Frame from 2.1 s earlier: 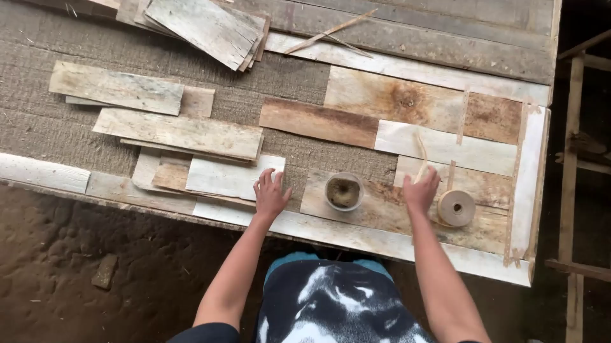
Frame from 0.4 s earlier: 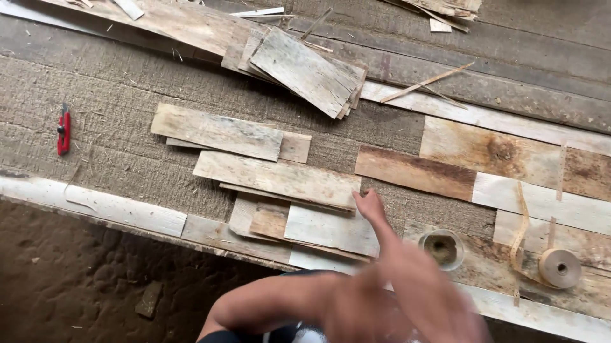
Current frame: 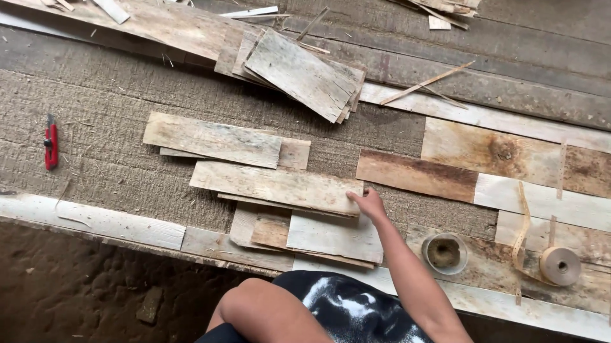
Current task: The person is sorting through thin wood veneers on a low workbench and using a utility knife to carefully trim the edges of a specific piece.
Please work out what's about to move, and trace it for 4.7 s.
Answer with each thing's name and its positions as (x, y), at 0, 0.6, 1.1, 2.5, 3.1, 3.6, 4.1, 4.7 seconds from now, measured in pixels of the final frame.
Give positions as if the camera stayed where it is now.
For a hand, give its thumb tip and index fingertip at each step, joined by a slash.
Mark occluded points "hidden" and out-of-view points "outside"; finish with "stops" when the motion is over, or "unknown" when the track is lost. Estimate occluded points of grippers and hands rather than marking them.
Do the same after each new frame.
long wood-grain veneer strip: hidden hidden hidden hidden (316, 187) (361, 208) (421, 205) (426, 208)
bunch of long pale veneer strips: (277, 189) (273, 190) (277, 173) (267, 168) (247, 163) stops
right hand: (345, 195)/(359, 195) (354, 194)/(362, 185) (359, 188)/(353, 196) (343, 191)/(349, 184) (379, 196)/(381, 200) (432, 215)/(431, 212) (488, 220)/(488, 214) (484, 219)/(486, 214)

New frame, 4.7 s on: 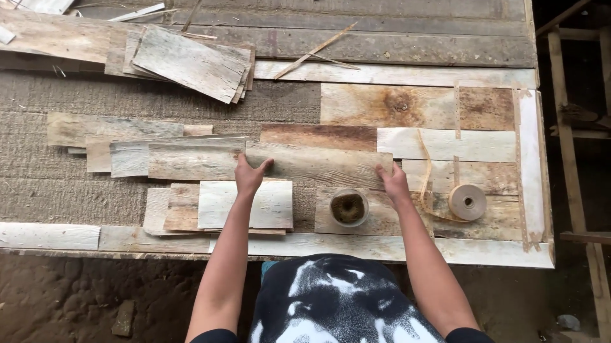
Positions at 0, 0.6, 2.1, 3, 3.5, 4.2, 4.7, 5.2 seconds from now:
long wood-grain veneer strip: (319, 166) (336, 147) (345, 149) (318, 173) (329, 170) (252, 159) (134, 245) outside
small round plastic cup: (348, 208) (348, 208) (346, 212) (273, 222) stops
white-topped stack of short veneers: (225, 207) (222, 207) (162, 199) stops
left hand: (273, 159)/(248, 154) (300, 201)/(289, 177) (331, 201)/(338, 194) (259, 170)/(245, 168) (283, 169)/(259, 160) (244, 175)/(241, 182) (100, 269)/(105, 268) outside
right hand: (375, 167)/(381, 162) (385, 170)/(387, 165) (390, 177)/(396, 172) (373, 176)/(378, 170) (383, 175)/(390, 166) (303, 196)/(289, 203) (194, 264)/(190, 262) (72, 310)/(72, 310)

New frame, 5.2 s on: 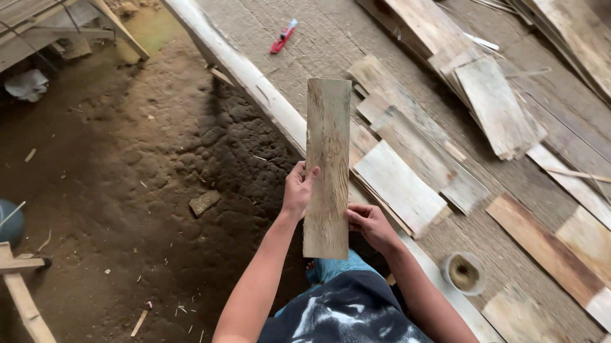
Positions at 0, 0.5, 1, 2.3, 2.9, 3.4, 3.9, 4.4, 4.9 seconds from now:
long wood-grain veneer strip: (327, 168) (264, 89) (241, 26) outside (272, 5) (275, 11) stops
red utility knife: (283, 38) (283, 38) (283, 38) (290, 32) (297, 29) outside (291, 2) (287, 13) (286, 11)
left hand: (320, 164)/(320, 167) (255, 76)/(255, 81) (231, 14)/(229, 20) (270, 0)/outside (274, 17)/outside (276, 24)/(284, 1) stops
right hand: (346, 212)/(340, 210) (281, 128)/(278, 129) (252, 61)/(253, 62) (279, 10)/(281, 16) (286, 13)/(291, 28) outside outside/(288, 0) outside/(284, 11) outside/(282, 8)

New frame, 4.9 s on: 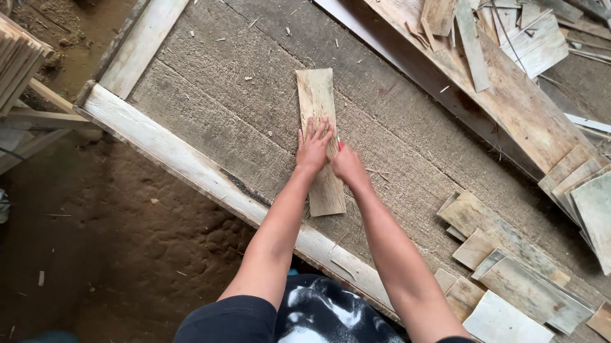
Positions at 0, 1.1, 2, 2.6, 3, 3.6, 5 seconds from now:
red utility knife: (342, 148) (343, 181) (346, 190) (347, 198) (364, 205) (345, 183) (359, 210)
left hand: (328, 163)/(331, 130) (329, 171)/(330, 143) (333, 177)/(334, 152) (334, 185)/(336, 159) (334, 190)/(336, 166) stops
right hand: (338, 157)/(342, 157) (341, 183)/(342, 184) (343, 192)/(346, 189) (344, 200)/(346, 198) (357, 190)/(354, 191) (344, 183)/(347, 183) (351, 202)/(351, 205)

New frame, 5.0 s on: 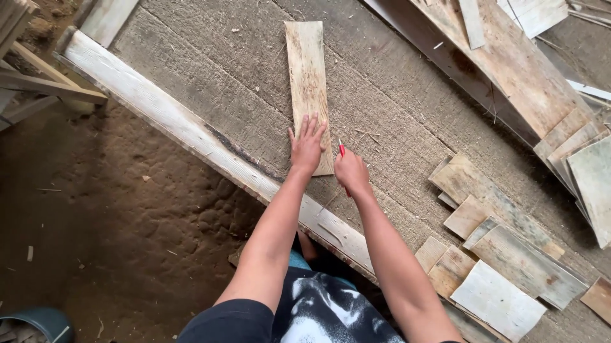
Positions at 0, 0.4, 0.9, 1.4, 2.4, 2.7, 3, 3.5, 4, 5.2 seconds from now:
red utility knife: (344, 156) (334, 140) (333, 148) (336, 166) (333, 144) (331, 147) (332, 154) (336, 165) (337, 180) (336, 149)
right hand: (338, 156)/(338, 162) (324, 144)/(335, 148) (330, 159)/(333, 162) (333, 177)/(333, 182) (328, 145)/(335, 149) (330, 155)/(334, 155) (333, 162)/(335, 162) (335, 175)/(338, 170) (335, 186)/(338, 186) (332, 156)/(335, 158)

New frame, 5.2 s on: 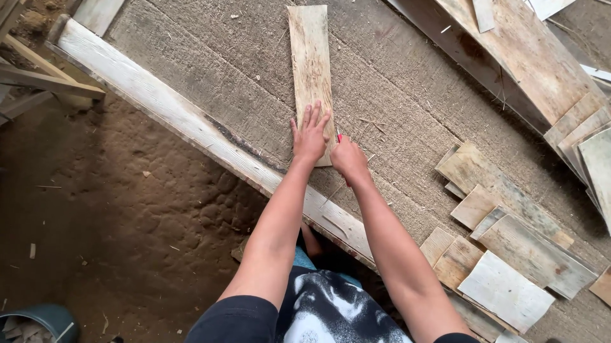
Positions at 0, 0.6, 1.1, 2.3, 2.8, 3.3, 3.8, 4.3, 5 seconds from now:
red utility knife: (340, 141) (338, 126) (337, 139) (342, 163) (341, 177) (349, 165) (341, 158) (354, 198) (348, 137)
left hand: (328, 141)/(329, 114) (327, 142)/(329, 115) (327, 140)/(328, 113) (333, 148)/(329, 121) (333, 147)/(329, 120) (333, 149)/(329, 121) (332, 147)/(329, 120) (331, 149)/(329, 120) (318, 94)/(317, 69)
right hand: (336, 148)/(339, 151) (334, 130)/(338, 132) (333, 142)/(336, 146) (340, 173)/(340, 175) (341, 181)/(342, 183) (346, 170)/(347, 173) (337, 166)/(338, 168) (347, 188)/(346, 195) (337, 128)/(344, 133)

